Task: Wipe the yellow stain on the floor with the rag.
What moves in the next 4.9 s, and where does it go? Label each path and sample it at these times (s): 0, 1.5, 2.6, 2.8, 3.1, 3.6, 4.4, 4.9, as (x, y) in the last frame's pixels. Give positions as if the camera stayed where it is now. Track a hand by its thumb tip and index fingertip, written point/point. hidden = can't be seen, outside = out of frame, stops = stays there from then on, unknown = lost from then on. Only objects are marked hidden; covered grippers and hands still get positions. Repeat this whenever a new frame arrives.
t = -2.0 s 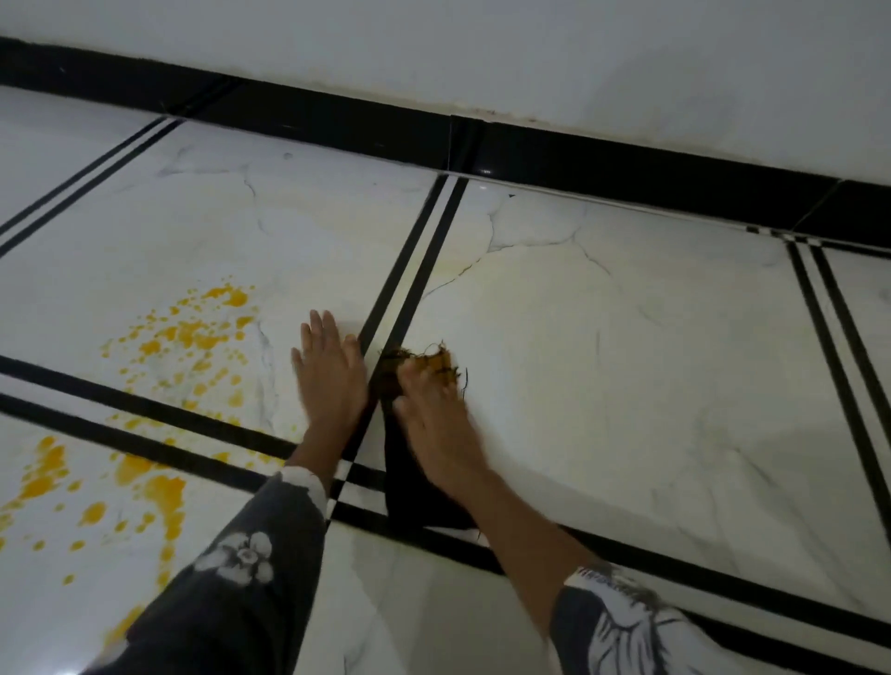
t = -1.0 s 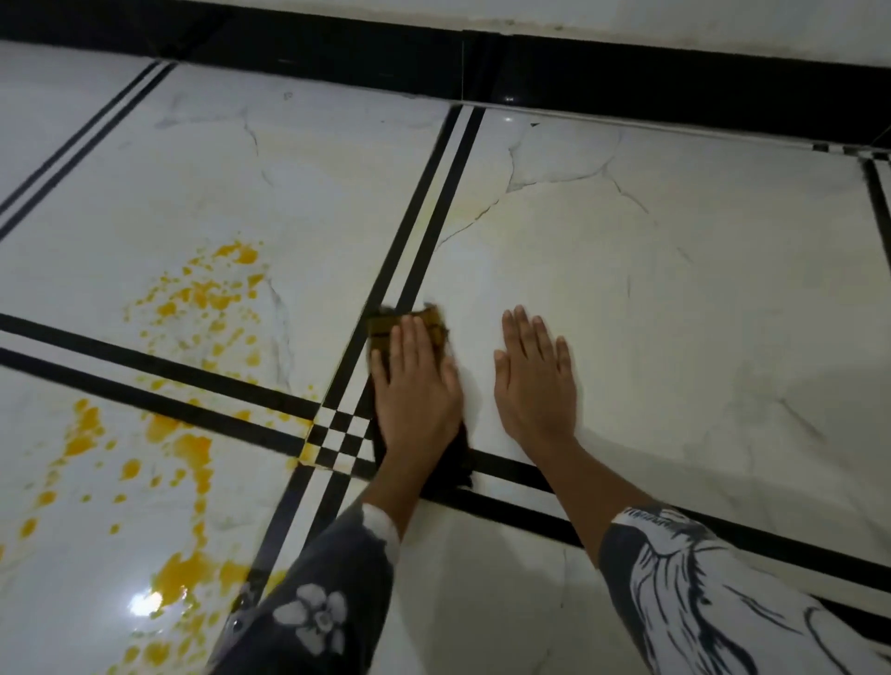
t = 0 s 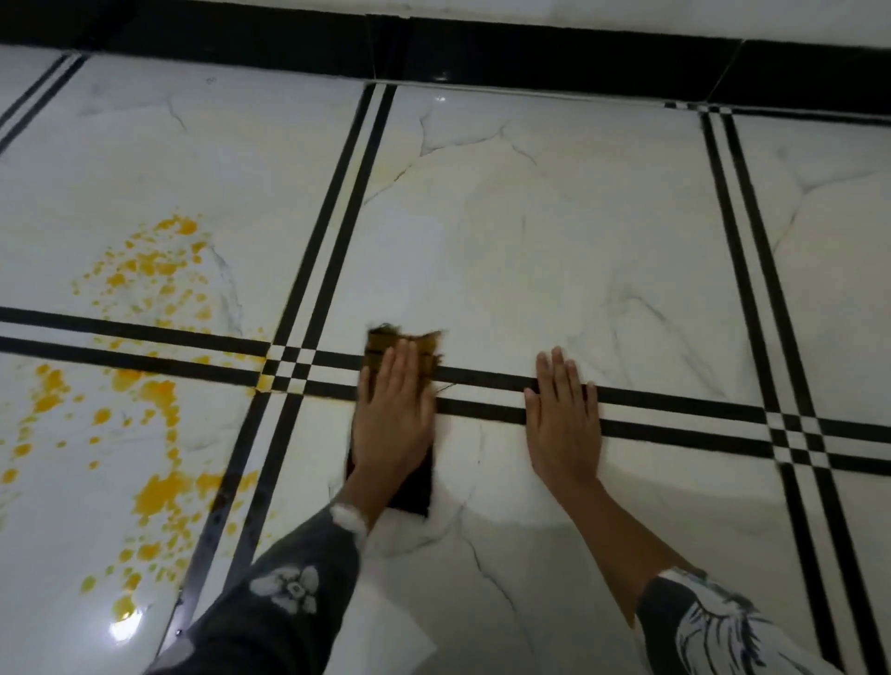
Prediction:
dark brown frayed rag: (397, 419) (840, 483) hidden hidden hidden hidden hidden outside
left hand: (430, 387)/(408, 347) (814, 401)/(829, 437) unknown
right hand: (536, 382)/(546, 368) outside/(871, 422) unknown

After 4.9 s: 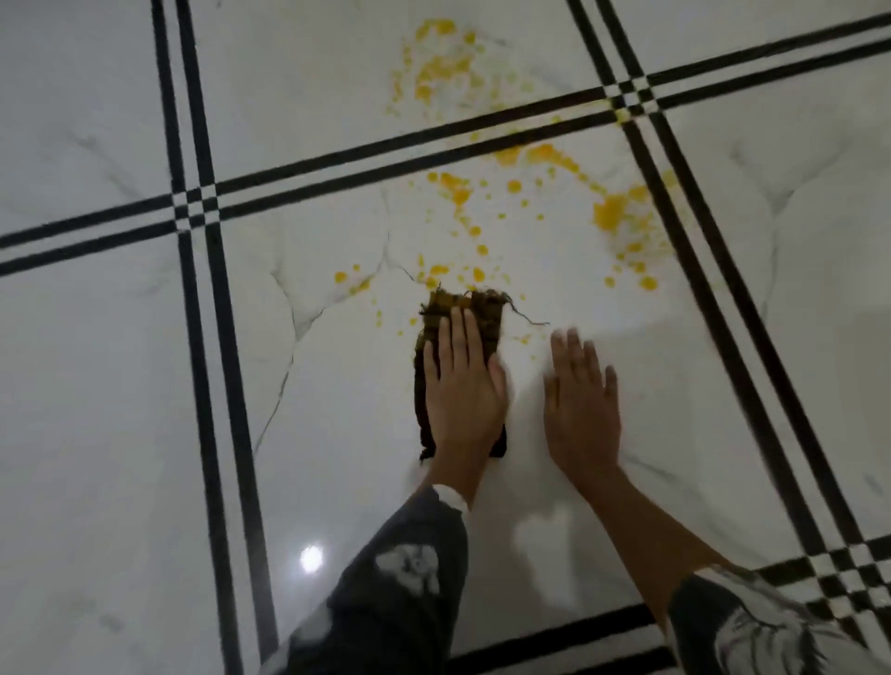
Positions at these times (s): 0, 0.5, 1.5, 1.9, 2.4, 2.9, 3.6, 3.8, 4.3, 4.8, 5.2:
dark brown frayed rag: (461, 373) (452, 435) (523, 504) (535, 402) (620, 366) (614, 383) (394, 267) (369, 319) (350, 277) (399, 262) (493, 290)
left hand: (488, 360)/(461, 326) (475, 425)/(455, 382) (544, 488)/(514, 445) (561, 392)/(538, 352) (663, 369)/(661, 327) (660, 400)/(674, 359) (430, 251)/(409, 214) (398, 302)/(390, 263) (383, 263)/(376, 227) (433, 251)/(431, 213) (536, 285)/(527, 250)
right hand: (551, 373)/(558, 339) (551, 381)/(559, 343) (675, 450)/(714, 419) (672, 424)/(707, 394) (741, 425)/(775, 396) (734, 422)/(764, 395) (505, 310)/(515, 280) (506, 308)/(519, 275) (506, 308)/(518, 273) (507, 307)/(519, 270) (673, 290)/(690, 267)

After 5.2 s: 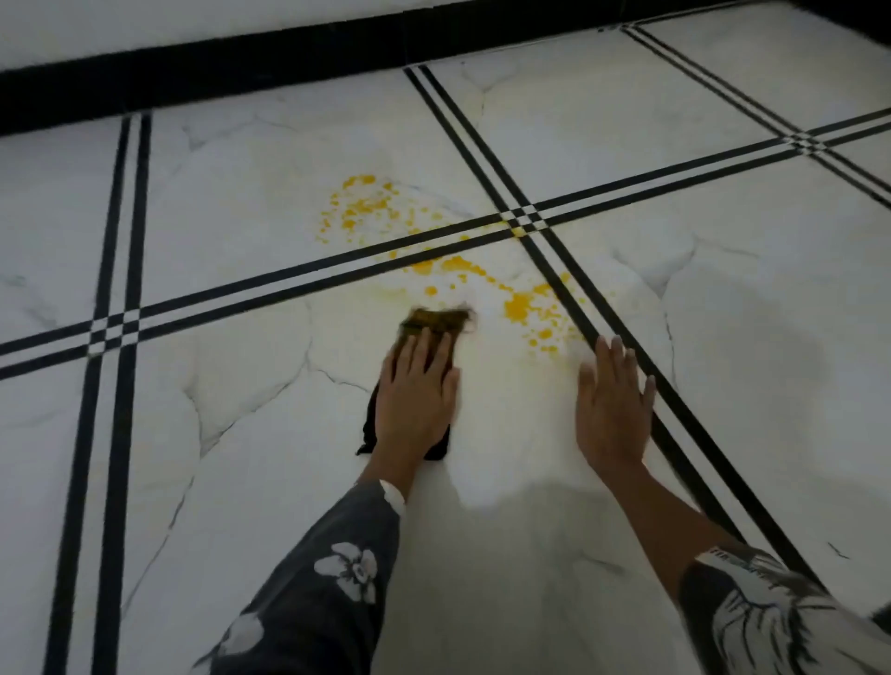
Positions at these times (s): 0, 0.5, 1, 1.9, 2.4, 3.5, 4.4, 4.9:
dark brown frayed rag: (416, 384) (518, 372) (614, 371) (525, 324) (527, 336) (565, 294) (500, 257) (470, 298)
left hand: (456, 373)/(447, 344) (563, 360)/(545, 330) (669, 373)/(668, 335) (567, 314)/(563, 282) (371, 305)/(332, 289) stops
right hand: (585, 365)/(598, 344) (671, 343)/(688, 315) (693, 338)/(704, 313) (691, 342)/(703, 314) (506, 302)/(545, 283) (542, 269)/(556, 243) (472, 234)/(485, 210) (438, 279)/(445, 249)

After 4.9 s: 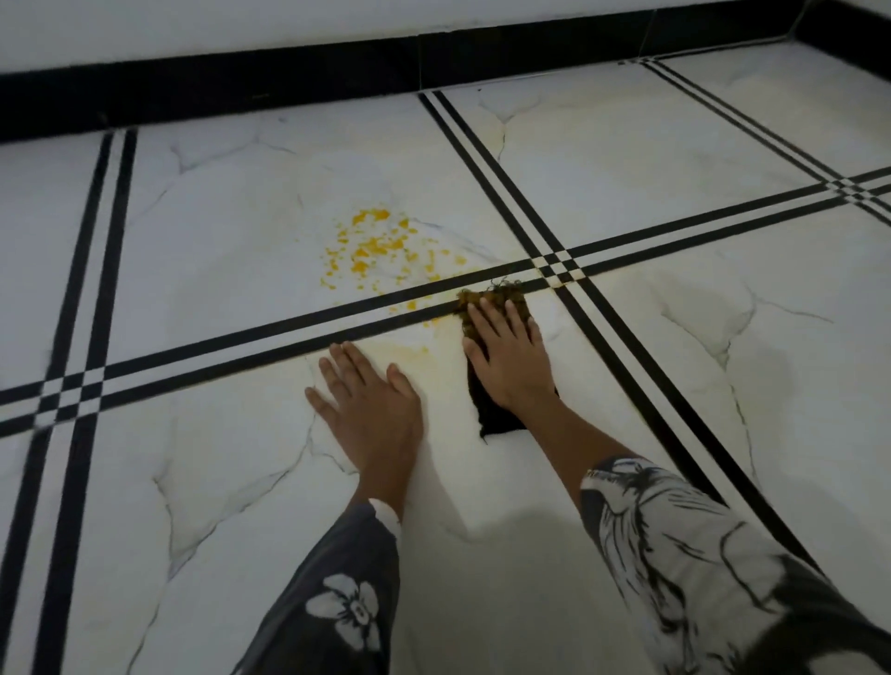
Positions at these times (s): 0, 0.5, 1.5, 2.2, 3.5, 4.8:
dark brown frayed rag: (504, 359) (462, 422) (408, 325) (350, 283) (341, 268) (421, 257)
left hand: (387, 368)/(340, 344) (281, 357)/(241, 331) (286, 354)/(244, 335) (288, 351)/(243, 333) (277, 289)/(246, 267) (293, 257)/(265, 236)
right hand: (468, 337)/(475, 300) (419, 398)/(430, 366) (366, 308)/(376, 277) (314, 275)/(311, 248) (303, 255)/(302, 229) (393, 243)/(394, 216)

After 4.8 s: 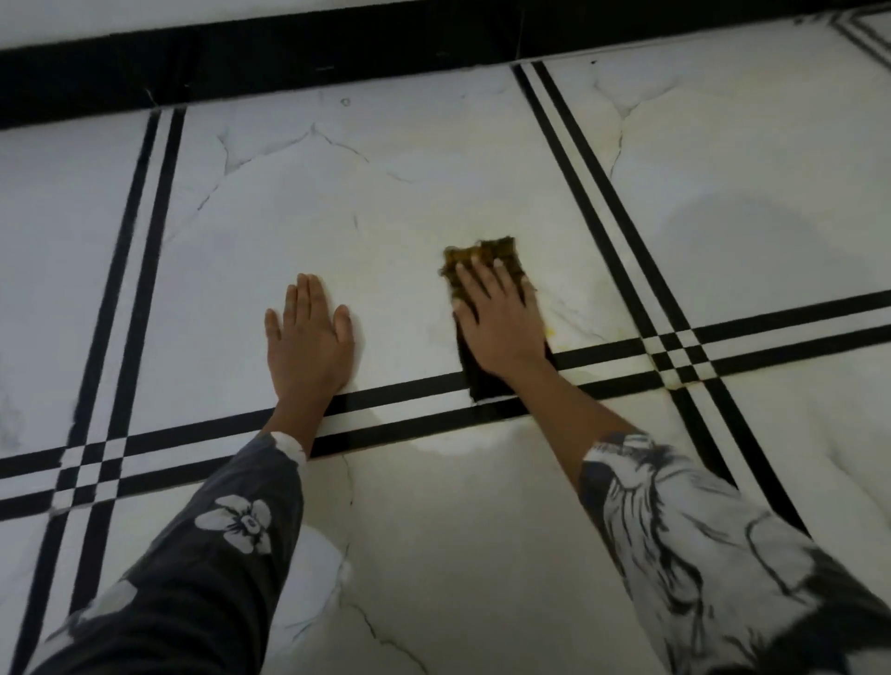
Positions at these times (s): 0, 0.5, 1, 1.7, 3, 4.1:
dark brown frayed rag: (494, 319) (552, 342) (564, 414) (534, 327) (528, 265) (611, 321)
left hand: (340, 309)/(309, 277) (338, 309)/(308, 277) (463, 353)/(440, 310) (471, 359)/(443, 314) (404, 293)/(371, 256) (686, 303)/(685, 265)
right hand: (461, 300)/(466, 260) (515, 317)/(526, 278) (502, 426)/(556, 392) (578, 289)/(530, 300) (485, 231)/(494, 200) (693, 328)/(711, 299)

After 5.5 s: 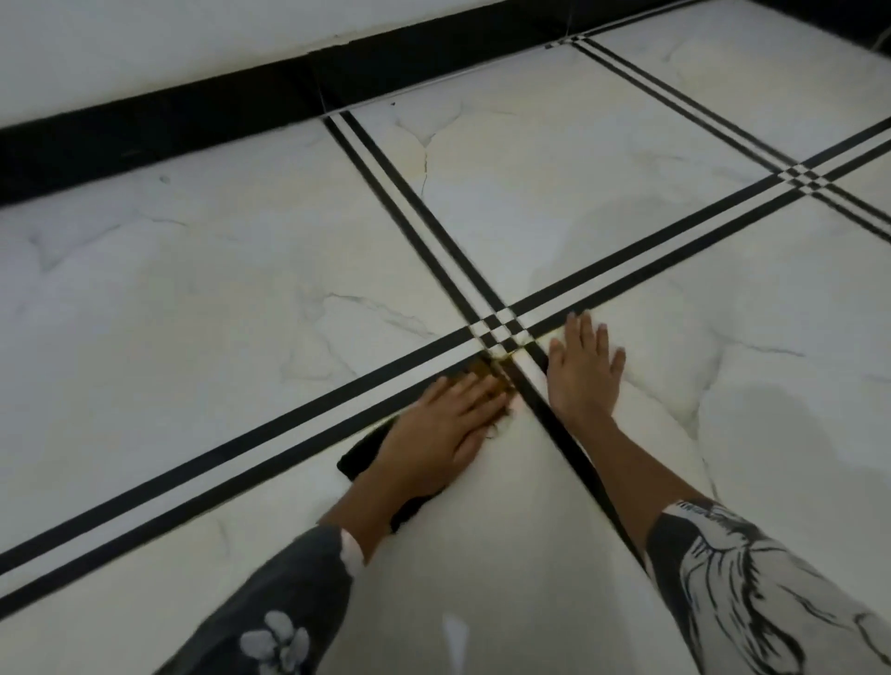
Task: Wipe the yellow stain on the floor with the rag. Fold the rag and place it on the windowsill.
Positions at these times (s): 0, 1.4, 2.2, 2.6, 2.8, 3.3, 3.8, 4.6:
dark brown frayed rag: (422, 441) (313, 300) hidden hidden hidden hidden hidden hidden
left hand: (489, 427)/(509, 389) (365, 287)/(355, 248) unknown
right hand: (558, 340)/(576, 310) (353, 313)/(371, 280) unknown

